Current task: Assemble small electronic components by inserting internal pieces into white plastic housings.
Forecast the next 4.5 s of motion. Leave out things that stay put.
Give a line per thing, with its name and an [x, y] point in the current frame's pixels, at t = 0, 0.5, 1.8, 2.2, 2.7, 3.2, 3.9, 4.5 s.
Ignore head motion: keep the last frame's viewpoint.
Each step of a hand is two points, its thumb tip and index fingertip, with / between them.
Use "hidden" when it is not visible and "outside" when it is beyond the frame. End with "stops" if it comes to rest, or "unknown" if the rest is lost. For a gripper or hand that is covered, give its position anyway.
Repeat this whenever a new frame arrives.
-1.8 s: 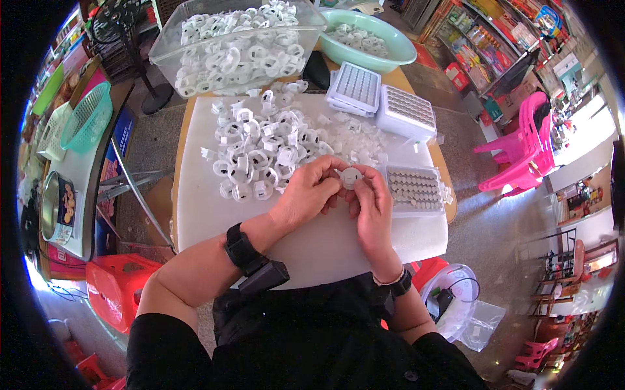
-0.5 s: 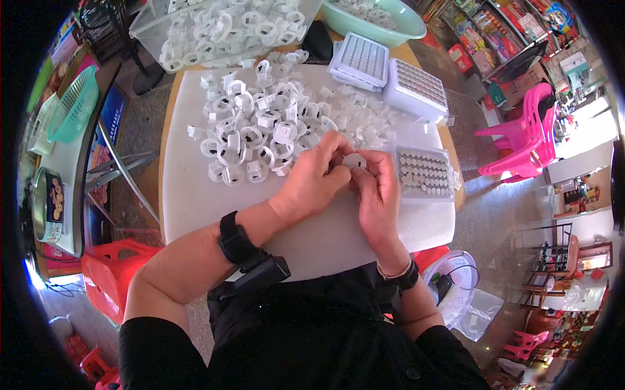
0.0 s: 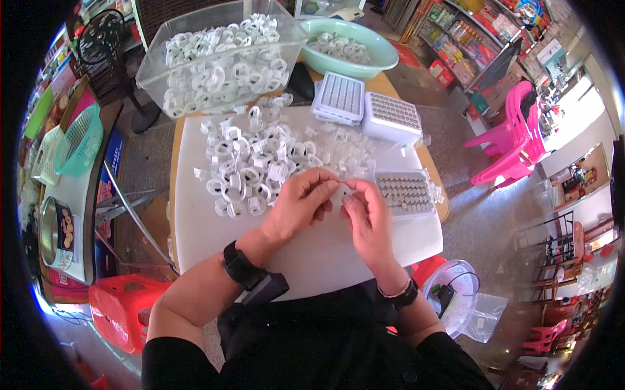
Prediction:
white round plastic housing: hidden hidden [347, 193] [347, 202] [335, 196] [335, 196] [343, 205] [347, 213]
silver button battery: hidden hidden hidden hidden hidden [398, 204] [347, 207] hidden
left hand: [336, 186]/[336, 186] [305, 152]/[314, 157] [333, 189]/[343, 183] [337, 186]/[353, 194] [325, 180]/[340, 187] [325, 183]/[340, 186] [336, 193]/[353, 199] [341, 204]/[353, 208]
right hand: [348, 196]/[347, 186] [369, 76]/[368, 62] [358, 202]/[362, 185] [361, 204]/[358, 193] [422, 198]/[421, 193] [405, 206]/[405, 199] [356, 208]/[357, 204] [350, 214]/[356, 206]

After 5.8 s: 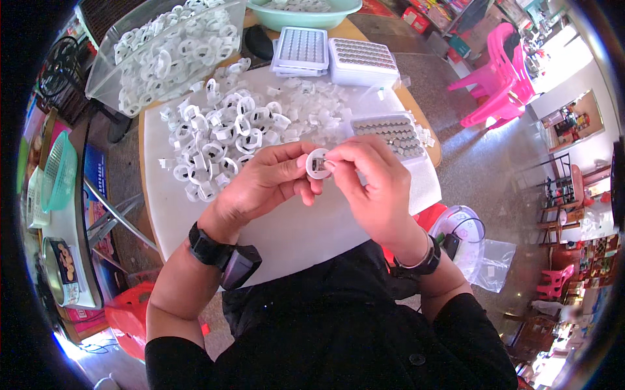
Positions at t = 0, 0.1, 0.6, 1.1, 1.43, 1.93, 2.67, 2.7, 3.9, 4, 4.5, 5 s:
white round plastic housing: [318, 164] [318, 161] [319, 159] [320, 160] [321, 166] [318, 176] [318, 161] [318, 161] [319, 163] [318, 157] [326, 148] [307, 141]
left hand: [303, 155]/[326, 156] [305, 153]/[327, 154] [306, 151]/[327, 152] [306, 152]/[327, 151] [312, 161]/[329, 158] [312, 167]/[330, 168] [307, 151]/[326, 154] [307, 151]/[326, 155] [309, 151]/[326, 158] [305, 149]/[325, 155] [310, 150]/[322, 138] [292, 143]/[309, 131]
right hand: [337, 163]/[337, 154] [335, 163]/[331, 155] [335, 166]/[333, 159] [335, 167]/[336, 162] [335, 168]/[337, 163] [327, 173]/[323, 160] [317, 178]/[322, 161] [317, 178]/[322, 160] [324, 173]/[320, 145] [326, 169]/[322, 140] [333, 148]/[334, 144] [327, 149]/[327, 136]

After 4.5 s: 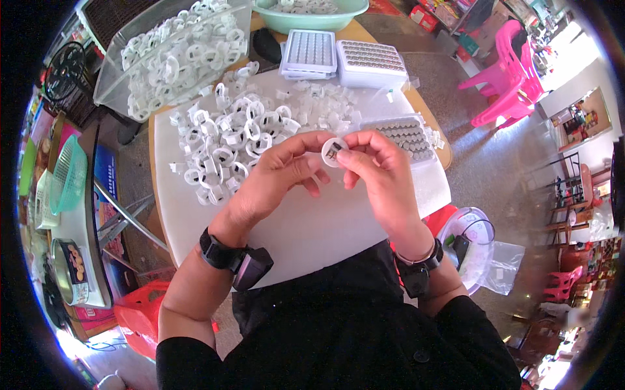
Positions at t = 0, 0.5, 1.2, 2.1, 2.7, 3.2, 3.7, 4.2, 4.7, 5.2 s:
white round plastic housing: [335, 152] [315, 145] [278, 114] [288, 121] [295, 125] [314, 147] [318, 151] [320, 153] [322, 153] [318, 150]
small translucent plastic cover: hidden hidden hidden [317, 185] [308, 202] [328, 155] [323, 152] [324, 153] [323, 154] [319, 151]
left hand: [318, 154]/[330, 141] [300, 147]/[318, 136] [260, 117]/[277, 108] [270, 124]/[286, 115] [277, 127]/[293, 119] [299, 146]/[314, 132] [305, 151]/[322, 139] [306, 153]/[320, 140] [311, 155]/[324, 144] [307, 152]/[313, 139]
right hand: [342, 153]/[342, 148] [336, 154]/[335, 140] [304, 159]/[300, 151] [328, 182]/[325, 181] [324, 205]/[318, 198] [348, 159]/[343, 151] [339, 162]/[338, 154] [341, 160]/[340, 154] [333, 161]/[333, 142] [329, 160]/[328, 144]

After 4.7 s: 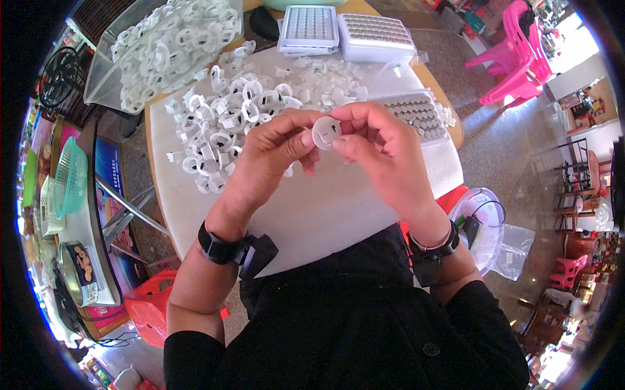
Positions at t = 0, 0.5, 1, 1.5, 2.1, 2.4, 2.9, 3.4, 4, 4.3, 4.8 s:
white round plastic housing: [326, 133] [322, 129] [314, 128] [318, 129] [315, 136] [312, 125] outside hidden hidden hidden hidden
white round plastic housing: [288, 171] [288, 171] [288, 171] [288, 171] [288, 171] [288, 171] [288, 171] [287, 161] [338, 139] [342, 141] [327, 160]
small translucent plastic cover: [327, 134] [323, 130] [314, 128] [318, 129] [315, 136] [312, 125] hidden hidden hidden hidden hidden
left hand: [314, 135]/[328, 122] [311, 132]/[316, 117] [308, 132]/[308, 123] [313, 135]/[312, 124] [310, 143]/[307, 137] [308, 133]/[305, 126] [272, 105]/[276, 97] [261, 97]/[268, 91] [323, 142]/[335, 126] [320, 137]/[338, 130] [316, 148]/[334, 148]
right hand: [339, 140]/[338, 120] [334, 140]/[333, 123] [328, 130]/[325, 128] [330, 134]/[329, 132] [329, 138]/[330, 138] [325, 129]/[326, 127] outside [296, 160]/[295, 148] [356, 141]/[352, 126] [357, 144]/[351, 129] [373, 139]/[365, 118]

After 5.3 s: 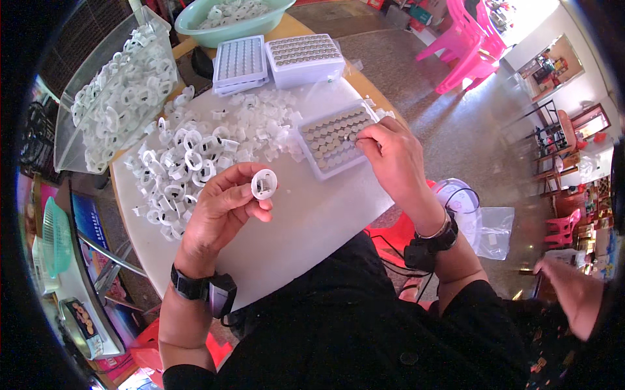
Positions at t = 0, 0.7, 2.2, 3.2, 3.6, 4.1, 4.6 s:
white round plastic housing: [264, 183] [262, 187] [266, 183] [274, 183] [273, 185] [279, 192] [277, 209]
silver button battery: [353, 138] [295, 163] hidden hidden hidden hidden hidden
silver button battery: hidden hidden hidden [310, 171] [277, 185] hidden hidden
left hand: [249, 184]/[264, 168] [248, 190]/[262, 168] [254, 188]/[271, 169] [262, 187]/[277, 169] [261, 188]/[280, 173] [273, 197]/[285, 171] [277, 208]/[290, 173]
right hand: [365, 141]/[366, 139] [303, 167]/[304, 160] [302, 174]/[300, 158] [319, 173]/[318, 168] [290, 186]/[288, 180] [289, 188]/[284, 174] [292, 204]/[281, 199]

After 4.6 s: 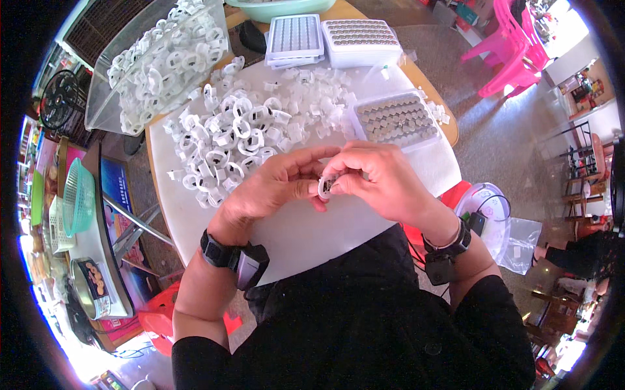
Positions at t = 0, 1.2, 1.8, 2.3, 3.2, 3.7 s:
white round plastic housing: [326, 186] [323, 164] [322, 155] [323, 157] [317, 156] [267, 111]
left hand: [326, 185]/[341, 152] [313, 158]/[330, 137] [310, 151]/[323, 136] [314, 157]/[321, 143] [302, 141]/[320, 147] [254, 118]/[270, 102]
right hand: [341, 183]/[331, 176] [337, 159]/[333, 153] [331, 161]/[324, 139] [327, 167]/[326, 141] [330, 153]/[324, 144] [321, 134]/[321, 116]

